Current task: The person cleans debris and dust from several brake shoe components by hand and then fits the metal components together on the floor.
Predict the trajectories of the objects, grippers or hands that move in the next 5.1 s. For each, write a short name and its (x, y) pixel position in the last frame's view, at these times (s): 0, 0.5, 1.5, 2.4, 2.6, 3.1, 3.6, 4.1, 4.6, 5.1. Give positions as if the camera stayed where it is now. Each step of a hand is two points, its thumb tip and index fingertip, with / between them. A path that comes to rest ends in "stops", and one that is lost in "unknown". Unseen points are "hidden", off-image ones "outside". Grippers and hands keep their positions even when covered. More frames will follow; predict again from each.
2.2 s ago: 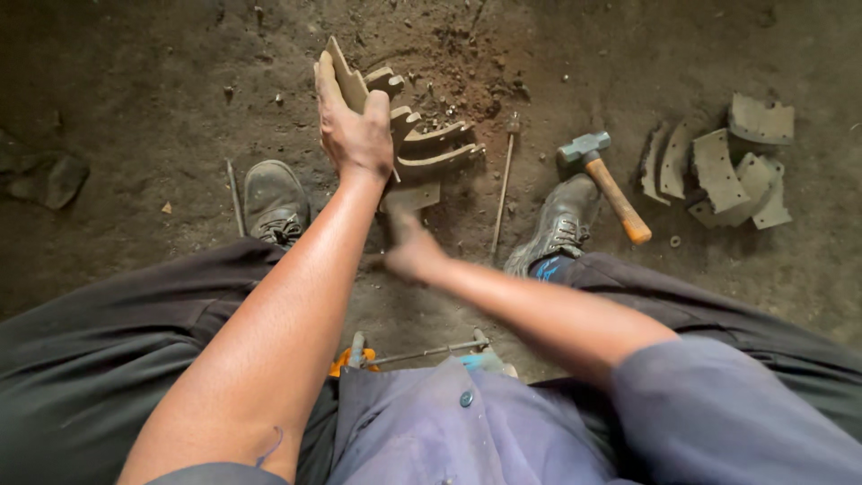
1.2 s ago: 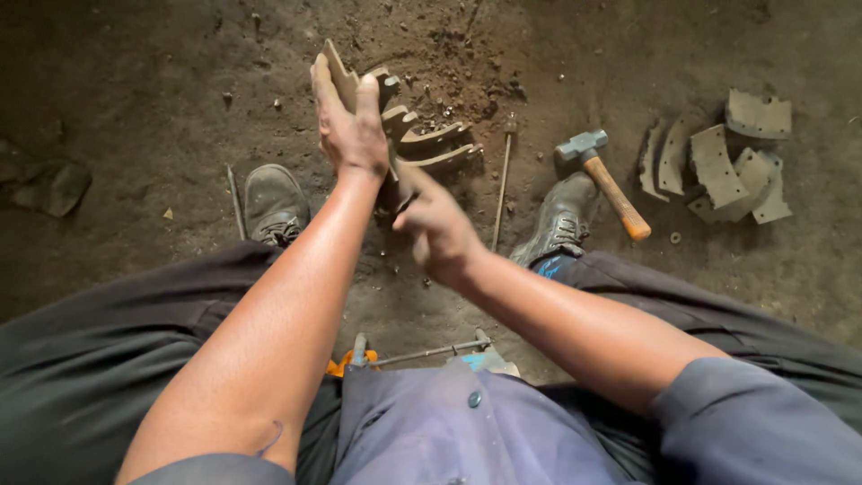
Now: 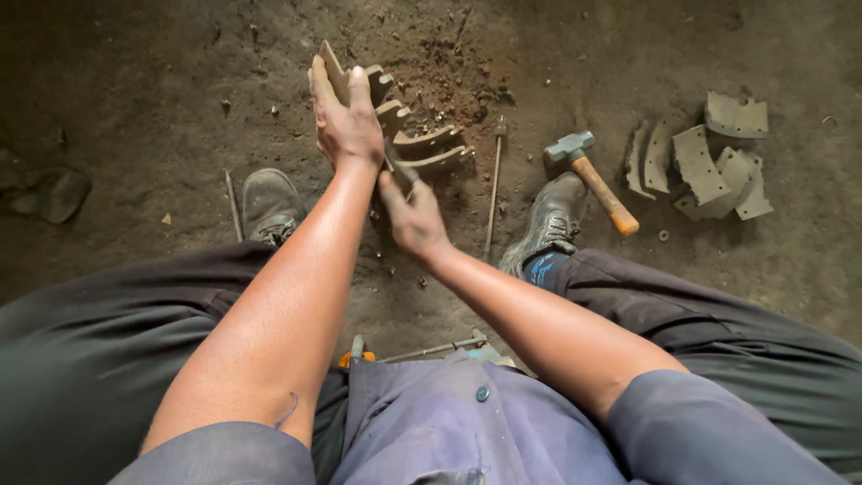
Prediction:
dark brake lining piece: (399, 168) (390, 156) (385, 161) (391, 139) (383, 174) (394, 155) (392, 179) (391, 167) (403, 160) (400, 149)
right hand: (381, 173)/(378, 162) (393, 165)/(370, 149) (394, 132)/(361, 136) (401, 127)/(369, 131) (372, 174)/(360, 173) (396, 192)/(382, 163) (391, 205)/(372, 181) (392, 187)/(372, 171) (391, 180)/(380, 153) (397, 180)/(380, 170)

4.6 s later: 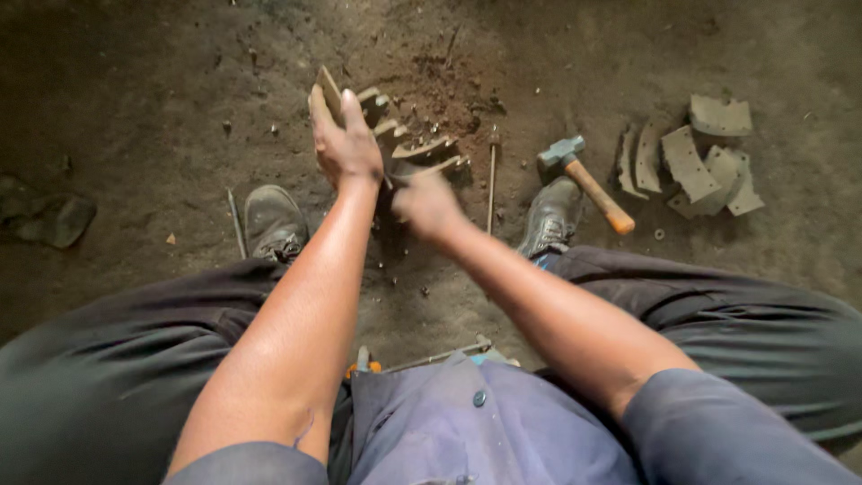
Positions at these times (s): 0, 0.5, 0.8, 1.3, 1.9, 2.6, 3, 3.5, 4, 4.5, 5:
dark brake lining piece: (399, 176) (395, 167) (392, 164) (397, 164) (396, 160) (385, 177) (388, 172) (382, 188) (384, 186) (381, 221) (420, 220)
right hand: (388, 196)/(376, 171) (394, 197)/(377, 187) (390, 198)/(379, 191) (388, 172)/(381, 186) (386, 170)/(375, 180) (383, 165)/(373, 180) (385, 192)/(386, 183) (394, 209)/(377, 200) (393, 207)/(371, 176) (385, 236)/(374, 205) (413, 267)/(406, 210)

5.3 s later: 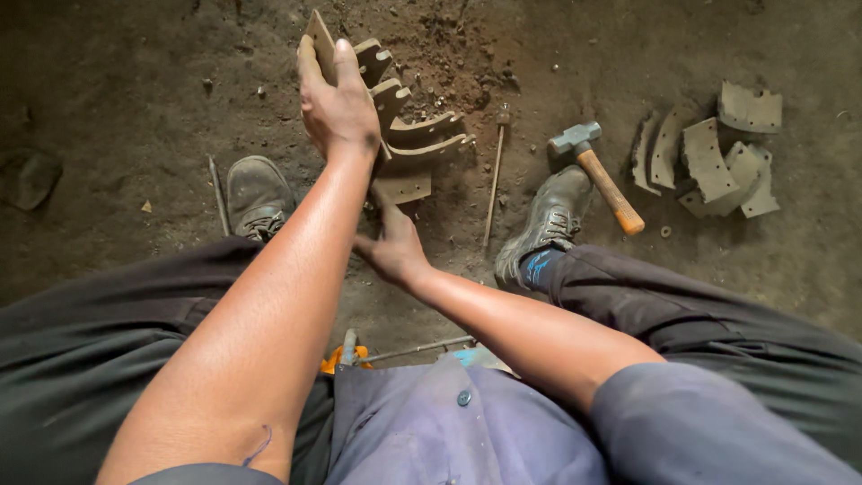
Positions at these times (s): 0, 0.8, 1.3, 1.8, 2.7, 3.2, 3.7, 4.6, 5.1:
dark brake lining piece: (370, 216) (406, 194) (381, 216) (393, 221) (393, 219) (405, 198) (429, 187) (393, 213) (384, 220)
left hand: (341, 46)/(303, 36) (343, 49)/(307, 41) (347, 43)/(310, 35) (353, 38)/(311, 33) (355, 41)/(314, 34) (350, 41)/(311, 36) (353, 47)/(312, 40) (357, 49)/(322, 42) (351, 45)/(312, 40)
right hand: (350, 240)/(373, 185) (385, 241)/(381, 196) (362, 244)/(378, 184) (379, 243)/(386, 188) (385, 247)/(392, 186) (399, 242)/(398, 203) (405, 228)/(414, 165) (372, 239)/(376, 196) (365, 250)/(381, 195)

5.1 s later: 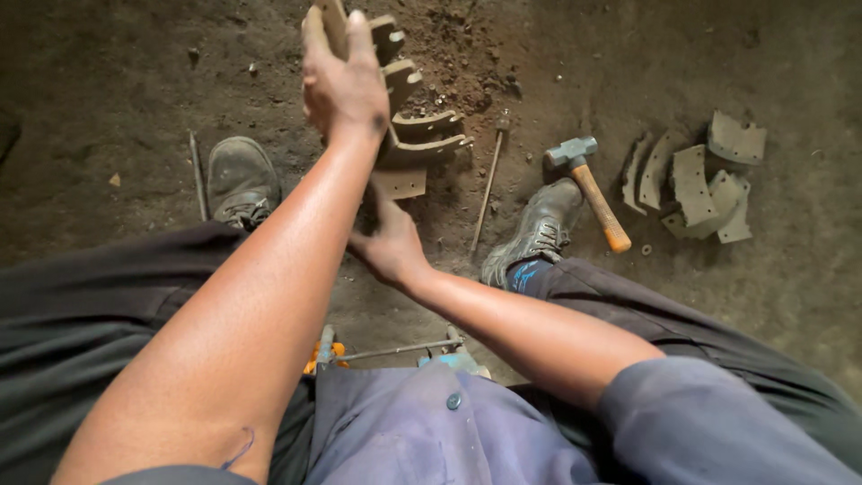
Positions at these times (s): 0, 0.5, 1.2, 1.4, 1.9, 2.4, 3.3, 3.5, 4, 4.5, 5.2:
curved metal brake shoe: (369, 58) (371, 60) (362, 49) (364, 63) (367, 55) (368, 49) (367, 44) (364, 51) (363, 51) (362, 37) (361, 32)
dark brake lining piece: (368, 212) (381, 207) (368, 211) (413, 187) (407, 184) (375, 205) (367, 194) (419, 180) (412, 179) (382, 158) (411, 110)
left hand: (353, 20)/(308, 8) (357, 16)/(313, 8) (350, 9)/outside (350, 10)/outside (355, 9)/outside outside (353, 5)/outside (351, 4)/outside (350, 2)/outside outside outside
right hand: (345, 242)/(367, 185) (357, 225)/(368, 169) (347, 245)/(365, 179) (385, 237)/(389, 166) (377, 228)/(391, 169) (360, 233)/(381, 177) (338, 218)/(357, 173) (391, 227)/(406, 172) (389, 225)/(395, 162) (356, 202)/(363, 126) (398, 142)/(373, 134)

